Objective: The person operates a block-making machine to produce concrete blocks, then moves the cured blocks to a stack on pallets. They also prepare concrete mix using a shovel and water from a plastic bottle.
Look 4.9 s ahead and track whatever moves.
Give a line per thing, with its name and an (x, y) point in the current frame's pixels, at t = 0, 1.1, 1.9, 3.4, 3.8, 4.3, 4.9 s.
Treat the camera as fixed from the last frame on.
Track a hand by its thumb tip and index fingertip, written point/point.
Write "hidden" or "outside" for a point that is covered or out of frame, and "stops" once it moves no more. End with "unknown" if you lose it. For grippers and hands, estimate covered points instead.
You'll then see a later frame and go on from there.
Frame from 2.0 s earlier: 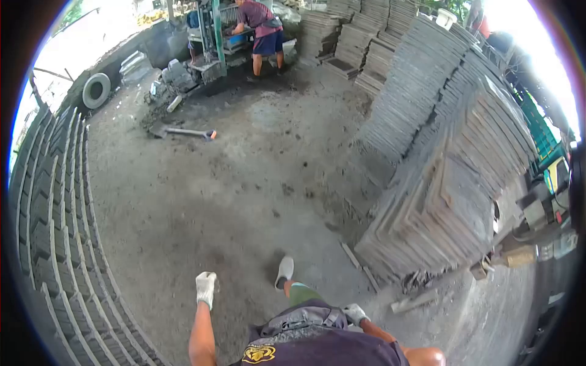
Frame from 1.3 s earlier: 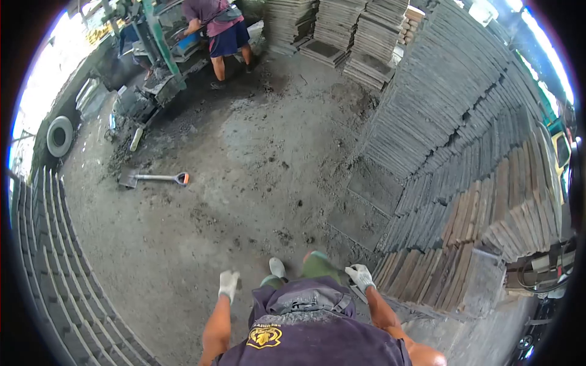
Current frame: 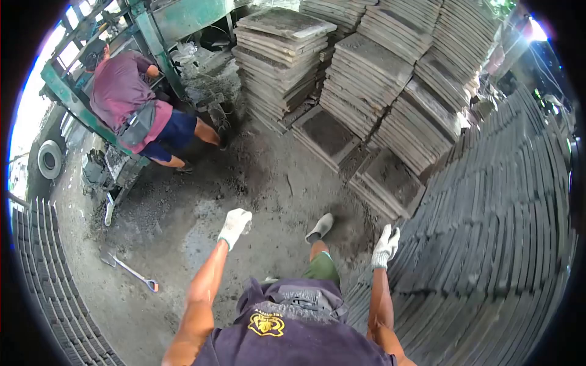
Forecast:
dusty wooden pallet board: (286, 24) (290, 32) (283, 31) (298, 23) stops
left hand: (249, 215)/(249, 222) (275, 6)/(266, 10) (249, 13)/(244, 18) (313, 61)/(318, 64) (340, 117)/(342, 123) (332, 141)/(336, 148) (329, 144)/(332, 149)
right hand: (388, 226)/(396, 228) (323, 13)/(325, 16) (280, 3)/(289, 5) (371, 51)/(368, 57) (375, 116)/(373, 123) (353, 140)/(350, 146) (360, 133)/(354, 139)

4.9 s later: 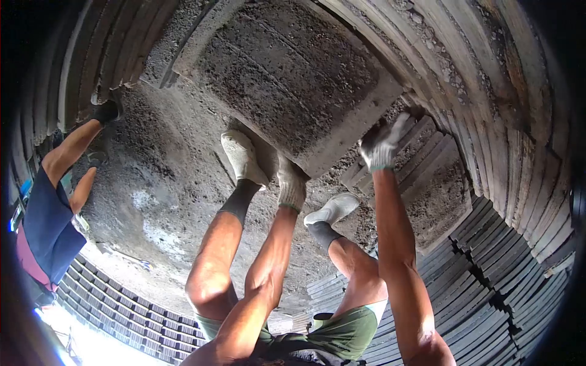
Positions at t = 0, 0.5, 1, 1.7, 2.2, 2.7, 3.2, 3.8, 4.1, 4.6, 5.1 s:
small bunch of wooden pallet boards: (288, 81) (285, 92) (287, 96) (276, 122) (278, 135) (267, 159) outside hidden hidden hidden hidden
left hand: (277, 149)/(291, 145) (254, 160)/(276, 149) (254, 174)/(277, 162) (230, 205)/(244, 193) (204, 195)/(217, 185) (196, 192)/(212, 182) (215, 347)/(219, 335) unknown
right hand: (402, 114)/(372, 114) (409, 137)/(377, 140) (378, 86)/(371, 77) (362, 117)/(349, 110) (355, 150)/(343, 133) (311, 195)/(326, 157) unknown

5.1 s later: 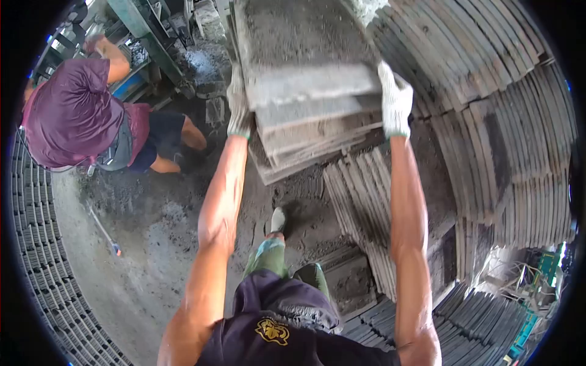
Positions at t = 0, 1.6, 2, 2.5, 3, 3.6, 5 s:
left hand: (237, 68)/(255, 71) (162, 349)/(165, 349) (113, 305)/(115, 303) (83, 268)/(85, 268) (66, 242)/(67, 246) (76, 241)/(77, 241) (112, 101)/(114, 100)
right hand: (383, 69)/(382, 69) (179, 324)/(184, 318) (130, 288)/(135, 289) (80, 239)/(82, 240) (82, 253)/(86, 254) (87, 228)/(90, 229) (145, 77)/(148, 74)

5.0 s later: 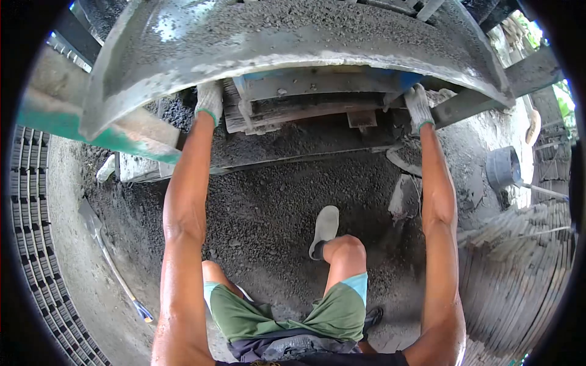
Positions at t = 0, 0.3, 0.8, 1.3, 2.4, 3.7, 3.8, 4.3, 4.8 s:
board with three hollow concrete blocks: (316, 110) (315, 91) (311, 74) (335, 162) hidden hidden hidden hidden hidden
left hand: (215, 70)/(222, 70) (221, 55)/(231, 63) (226, 63)/(230, 67) (226, 158)/(234, 163) unknown
right hand: (402, 83)/(403, 79) (394, 75)/(397, 65) (396, 80)/(387, 67) (423, 172)/(419, 166) unknown

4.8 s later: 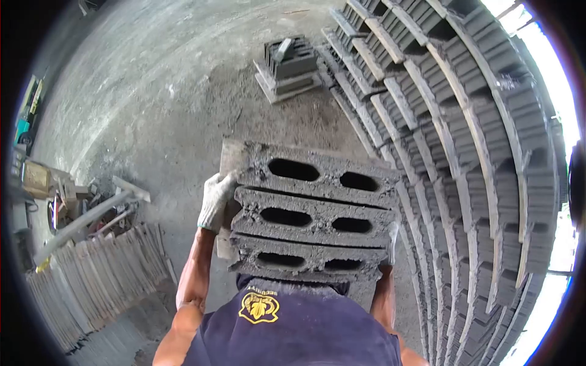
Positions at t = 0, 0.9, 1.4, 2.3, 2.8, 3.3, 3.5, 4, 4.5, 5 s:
board with three hollow concrete blocks: (311, 215) (320, 107) (309, 116) (304, 116) (304, 116) (309, 116) stops
flat hand trowel: (283, 49) (283, 49) (283, 49) (283, 49) (283, 49) (283, 49) (283, 49) (283, 49) (282, 58) (331, 87)
left hand: (234, 175)/(239, 179) (273, 97)/(278, 106) (274, 112)/(276, 115) (273, 117)/(274, 118) (273, 116)/(276, 117) (277, 109)/(282, 114) (279, 110)/(282, 115) (284, 104)/(283, 108) (265, 109)/(261, 111) (269, 109)/(265, 110)
right hand: (376, 223)/(374, 227) (350, 89)/(350, 91) (332, 96)/(333, 101) (330, 100)/(331, 102) (326, 98)/(332, 102) (333, 102)/(334, 103) (333, 105)/(334, 106) (324, 83)/(327, 86) (286, 47)/(280, 45) (325, 84)/(333, 84)

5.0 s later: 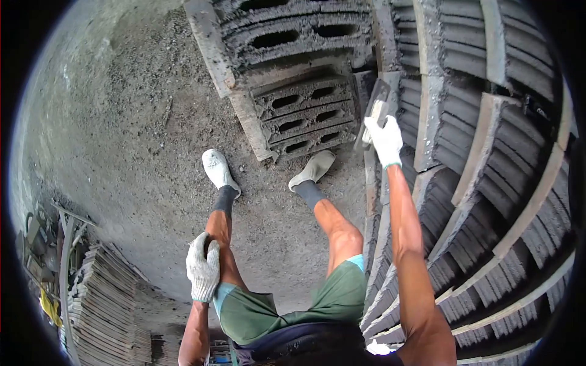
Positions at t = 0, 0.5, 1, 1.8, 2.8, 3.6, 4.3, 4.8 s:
flat hand trowel: (373, 116) (274, 120) (254, 143) (259, 40) hidden hidden hidden hidden
left hand: (214, 245)/(207, 235) (222, 244)/(215, 234) (220, 246)/(212, 234) (191, 289)/(189, 280) outside/(275, 365) outside outside outside
right hand: (365, 119)/(382, 116) (287, 137)/(296, 133) (264, 159)/(277, 153) (323, 87)/(352, 82) outside outside outside outside

